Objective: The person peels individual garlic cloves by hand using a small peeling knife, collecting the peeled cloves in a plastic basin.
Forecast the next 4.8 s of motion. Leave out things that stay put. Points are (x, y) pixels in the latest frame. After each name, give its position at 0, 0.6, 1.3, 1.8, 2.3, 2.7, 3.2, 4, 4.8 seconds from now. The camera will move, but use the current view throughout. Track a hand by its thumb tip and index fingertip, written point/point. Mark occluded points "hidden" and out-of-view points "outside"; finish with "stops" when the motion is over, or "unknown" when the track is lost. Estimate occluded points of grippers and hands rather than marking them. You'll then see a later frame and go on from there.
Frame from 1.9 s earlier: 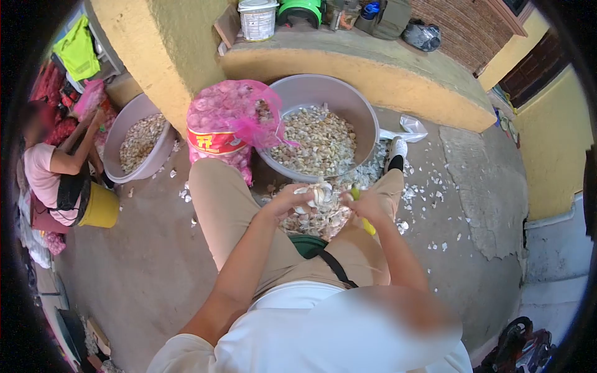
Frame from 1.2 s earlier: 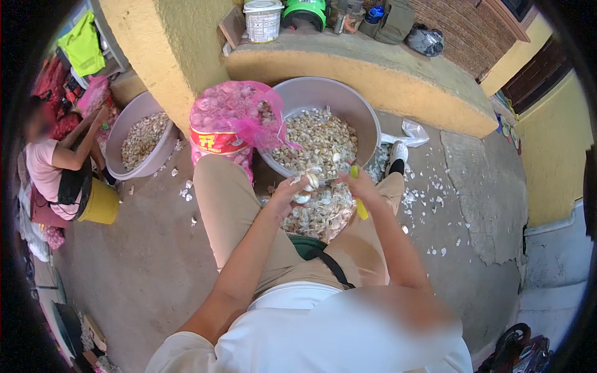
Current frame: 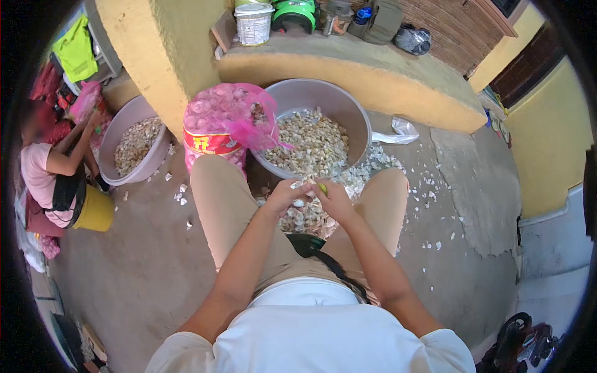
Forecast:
small yellow-green peeling knife: (324, 189) (319, 184) (320, 183) (320, 187) (330, 195) (324, 251) (324, 248) (325, 242) (330, 204)
white garlic bulb: (302, 192) (299, 190) (300, 188) (299, 192) (303, 193) (295, 196) (297, 191) (284, 188) (308, 191)
left hand: (310, 184)/(310, 187) (305, 181)/(307, 186) (306, 182)/(307, 184) (305, 185)/(305, 188) (308, 189)/(309, 191) (301, 193)/(302, 194) (303, 185)/(304, 188) (284, 180)/(289, 182) (314, 200)/(309, 192)
right hand: (314, 188)/(315, 181) (311, 178)/(313, 183) (310, 182)/(313, 179) (309, 182)/(309, 186) (318, 175)/(317, 184) (298, 231)/(298, 233) (301, 251)/(307, 249) (305, 239)/(310, 238) (316, 192)/(316, 191)

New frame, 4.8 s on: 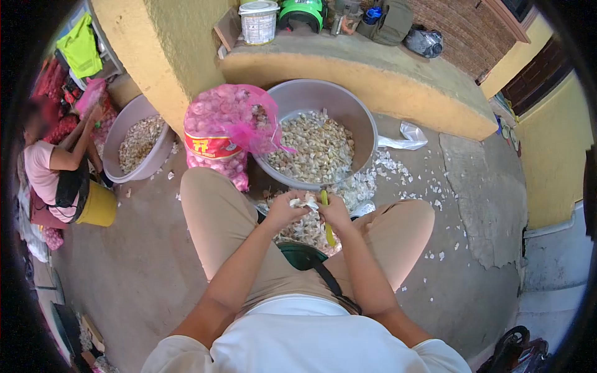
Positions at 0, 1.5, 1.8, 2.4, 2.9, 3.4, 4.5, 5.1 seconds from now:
small yellow-green peeling knife: (326, 216) (340, 187) (314, 210) (313, 209) (313, 211) (317, 211) (326, 211) (326, 224)
white garlic bulb: (304, 202) (292, 193) (294, 190) (296, 185) (295, 191) (293, 188) (294, 199) (304, 199)
left hand: (309, 212)/(305, 203) (296, 189)/(298, 195) (294, 190)/(295, 197) (296, 187)/(285, 191) (292, 184)/(290, 196) (294, 185)/(293, 193) (300, 207)/(286, 209) (308, 205)/(305, 192)
right hand: (313, 203)/(313, 202) (328, 163)/(326, 174) (294, 190)/(296, 200) (300, 187)/(302, 198) (303, 187)/(301, 198) (304, 184)/(304, 192) (324, 178)/(306, 184) (315, 184)/(309, 197)

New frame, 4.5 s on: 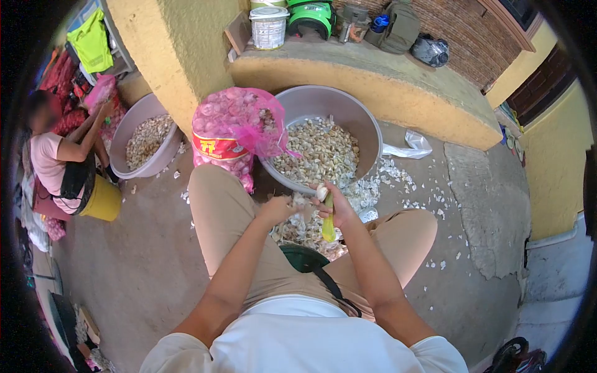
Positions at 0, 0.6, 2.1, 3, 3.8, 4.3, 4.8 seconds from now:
small yellow-green peeling knife: (328, 214) (328, 226) (321, 215) (318, 211) (307, 204) (306, 207) (310, 204)
white garlic bulb: (298, 201) (308, 201) (300, 204) (292, 203) (292, 188) (293, 189) (298, 185)
left hand: (303, 210)/(290, 211) (311, 208)/(309, 195) (309, 212)/(307, 200) (280, 178)/(291, 187) (284, 177)/(287, 178) (283, 176)/(293, 178) (289, 175)/(296, 180)
right hand: (328, 182)/(310, 187) (318, 187)/(313, 200) (303, 199)/(301, 201) (291, 203)/(296, 205) (293, 180)/(292, 178) (298, 183)/(293, 181) (296, 185)/(297, 175)

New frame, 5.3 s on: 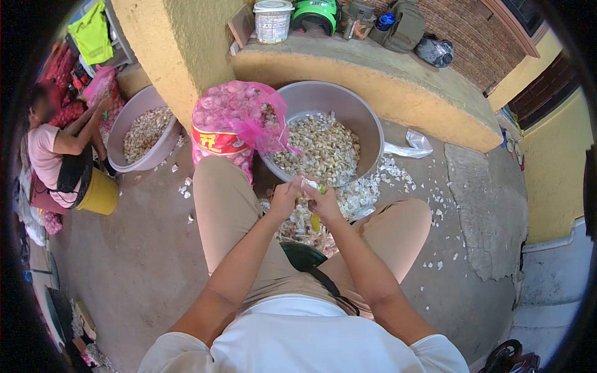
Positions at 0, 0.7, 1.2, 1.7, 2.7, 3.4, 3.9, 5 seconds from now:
small yellow-green peeling knife: (318, 206) (314, 213) (319, 190) (319, 204) (328, 186) (325, 191) (323, 197) (333, 202)
left hand: (298, 178)/(306, 189) (299, 180)/(310, 191) (301, 181)/(305, 187) (298, 178)/(306, 189) (288, 170)/(297, 176) (303, 187)/(299, 184) (312, 203)/(305, 190) (316, 196)/(308, 185)
right hand: (305, 187)/(304, 178) (313, 187)/(307, 181) (307, 183)/(310, 178) (309, 182)/(312, 184) (309, 183)/(321, 175) (311, 189)/(309, 177) (313, 198)/(315, 192) (319, 186)/(321, 185)

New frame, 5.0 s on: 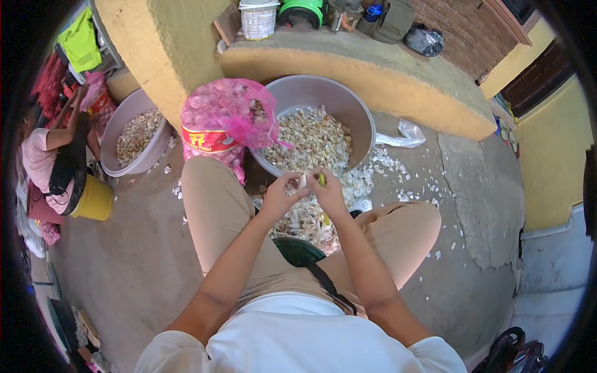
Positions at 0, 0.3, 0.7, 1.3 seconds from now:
left hand: (305, 189)/(298, 178) (303, 189)/(299, 184) (292, 180)/(300, 188) (300, 189)/(306, 185)
right hand: (308, 178)/(310, 177) (307, 184)/(308, 180) (301, 184)/(302, 180) (298, 189)/(303, 176)

